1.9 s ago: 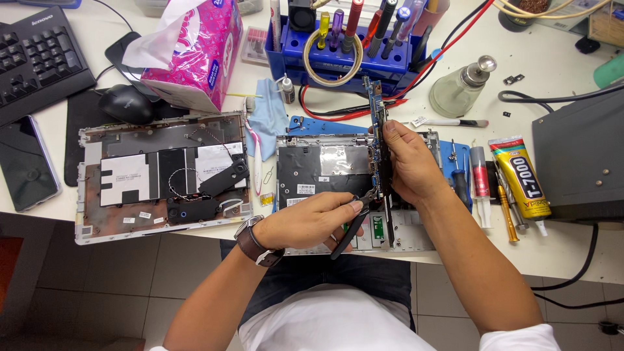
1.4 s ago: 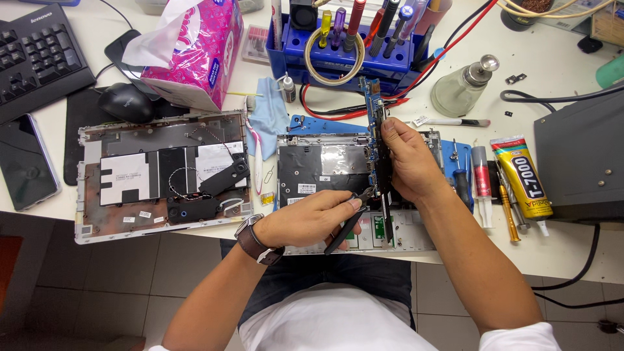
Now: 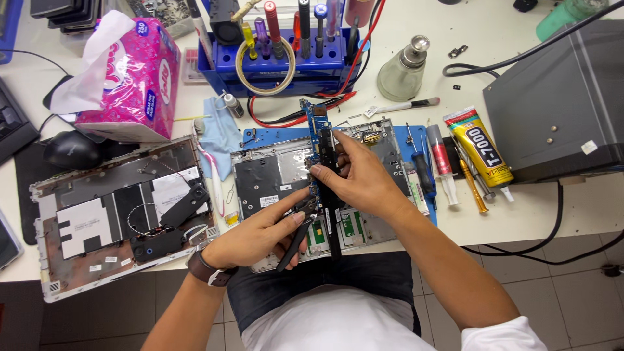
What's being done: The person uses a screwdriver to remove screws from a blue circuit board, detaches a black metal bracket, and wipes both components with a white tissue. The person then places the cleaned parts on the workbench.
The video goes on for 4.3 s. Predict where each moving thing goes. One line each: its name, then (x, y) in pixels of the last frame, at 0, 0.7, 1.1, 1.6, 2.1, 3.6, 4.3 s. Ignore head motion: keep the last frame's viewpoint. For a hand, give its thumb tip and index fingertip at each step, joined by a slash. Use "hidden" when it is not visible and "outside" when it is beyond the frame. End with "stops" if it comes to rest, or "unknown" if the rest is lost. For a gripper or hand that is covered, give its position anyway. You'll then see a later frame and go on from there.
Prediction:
blue and black screwdriver: (420, 168) (420, 168) (419, 163) (417, 157) (353, 196) (357, 187) (354, 187)
right hand: (311, 168)/(333, 133) (320, 185)/(331, 143) (376, 165)/(381, 147) (415, 164)/(419, 147) (358, 199)/(344, 189) (350, 194)/(346, 183) (349, 193)/(350, 191)

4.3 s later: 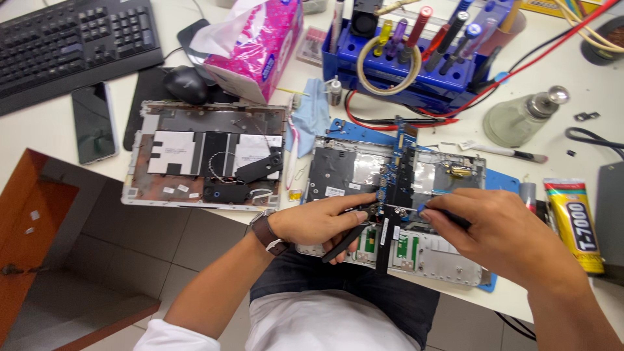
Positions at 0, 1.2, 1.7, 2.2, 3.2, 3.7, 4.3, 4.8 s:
left hand: (366, 215)/(378, 197) (368, 224)/(369, 228) (367, 223)/(370, 228) (370, 223)/(371, 229) (371, 224)/(367, 230) stops
right hand: (427, 216)/(428, 214) (417, 216)/(432, 204) (422, 214)/(434, 185) (435, 210)/(440, 191) (439, 214)/(445, 202) (438, 209)/(446, 204) (438, 213)/(450, 189) (443, 213)/(444, 194)

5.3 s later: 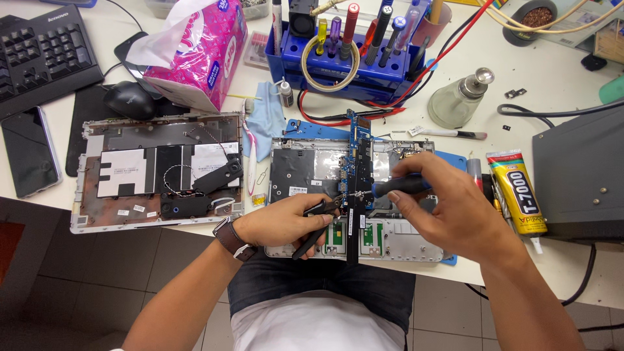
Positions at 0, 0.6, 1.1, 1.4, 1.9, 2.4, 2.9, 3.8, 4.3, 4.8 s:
black-handled pliers: (317, 222) (318, 221) (317, 222) (316, 222) (317, 221) (313, 222) (322, 198) (306, 175) (304, 168) (295, 153)
blue and black screwdriver: (390, 187) (391, 185) (388, 180) (387, 179) (395, 170) (376, 179) (381, 177) (389, 162) (390, 156) (370, 167)
left hand: (331, 219)/(332, 225) (331, 217)/(330, 225) (331, 219)/(328, 226) (331, 218)/(328, 226) (330, 216)/(330, 221) (325, 217)/(328, 225) (314, 216)/(316, 216) (309, 183)/(322, 175) (309, 173)/(322, 165) (302, 149)/(314, 146)
right hand: (394, 194)/(398, 181) (396, 183)/(399, 175) (395, 187)/(390, 172) (392, 187)/(389, 154) (403, 171)/(411, 155) (398, 172)/(393, 170) (407, 171)/(399, 168) (414, 159)/(413, 157) (407, 156)/(415, 154) (376, 171)/(383, 169)

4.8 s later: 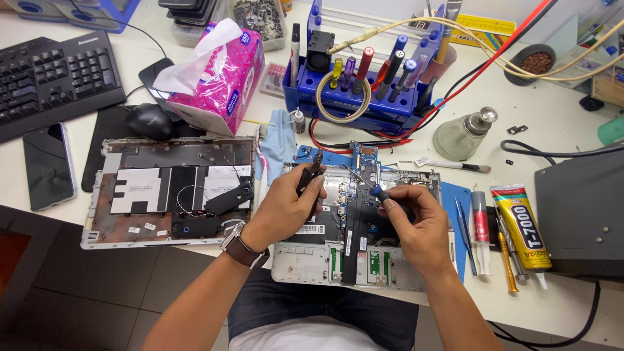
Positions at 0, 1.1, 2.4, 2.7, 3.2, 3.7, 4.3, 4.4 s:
black-handled pliers: (310, 180) (330, 219) (312, 203) (305, 199) (292, 188) (265, 151) (289, 57) (290, 55)
blue and black screwdriver: (381, 196) (373, 171) (339, 155) (351, 143) (348, 143) (340, 140) (342, 114) (343, 133)
left hand: (317, 177)/(328, 174) (334, 216)/(352, 206) (310, 217)/(317, 182) (305, 201)/(320, 184) (269, 196)/(301, 171) (254, 170)/(262, 153) (283, 80)/(278, 69) (286, 76)/(283, 70)
right hand: (387, 201)/(394, 199) (347, 181)/(350, 188) (348, 165)/(340, 159) (334, 151)/(340, 156) (317, 154)/(317, 149) (309, 147)/(313, 144) (320, 116)/(315, 113) (321, 133)/(318, 128)

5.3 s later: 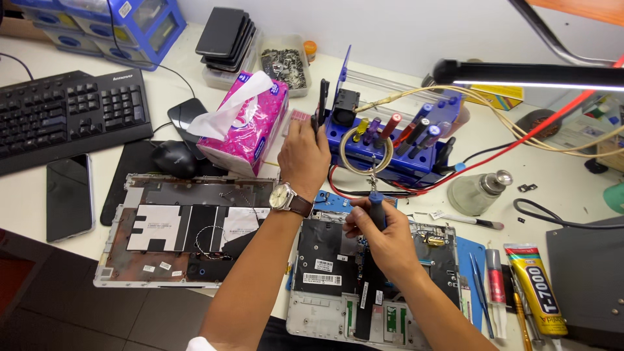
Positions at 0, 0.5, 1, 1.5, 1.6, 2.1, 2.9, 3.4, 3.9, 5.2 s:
blue circuit board with black strip: (371, 271) (371, 271) (371, 271) (371, 271) (371, 271) (371, 271) (386, 255) (375, 261) (382, 260) (390, 263)
blue and black screwdriver: (376, 206) (394, 236) (413, 255) (434, 250) (433, 250) (451, 247) (432, 267) (436, 270) (444, 267) (458, 270)
left hand: (321, 129)/(314, 130) (365, 202)/(358, 184) (378, 206)/(381, 208) (352, 204)/(348, 205) (351, 204)/(347, 206) (353, 197)/(349, 201) (395, 290)/(379, 223) (376, 268)/(360, 223) (377, 273)/(381, 236) (379, 273)/(393, 252)
right hand: (356, 210)/(350, 205) (374, 236)/(371, 229) (392, 254)/(388, 248) (415, 248)/(412, 242) (414, 247)/(411, 240) (431, 245)/(429, 237) (429, 269)/(421, 263) (429, 274)/(421, 267) (417, 263)/(421, 257) (429, 265)/(434, 256)

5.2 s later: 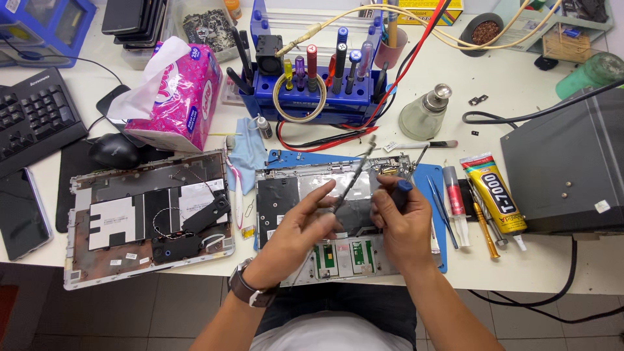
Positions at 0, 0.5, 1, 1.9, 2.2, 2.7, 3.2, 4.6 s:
blue circuit board with black strip: (343, 200) (358, 195) (358, 192) (366, 186) (367, 185) (340, 195) (313, 188) (305, 171)
blue and black screwdriver: (403, 189) (406, 190) (406, 187) (404, 195) (403, 194) (396, 190) (376, 203) (363, 236)
left hand: (321, 208)/(337, 187) (354, 234)/(325, 174) (324, 226)/(317, 174) (363, 203)/(366, 184) (365, 205)/(365, 187) (358, 214)/(345, 170) (295, 176)/(313, 161) (276, 165)/(294, 151)
right hand: (376, 191)/(380, 182) (377, 191)/(385, 189) (379, 190)/(388, 189) (380, 192)/(382, 194) (382, 190)/(383, 192) (379, 187)/(373, 186) (357, 205)/(355, 196) (351, 242)/(342, 223)

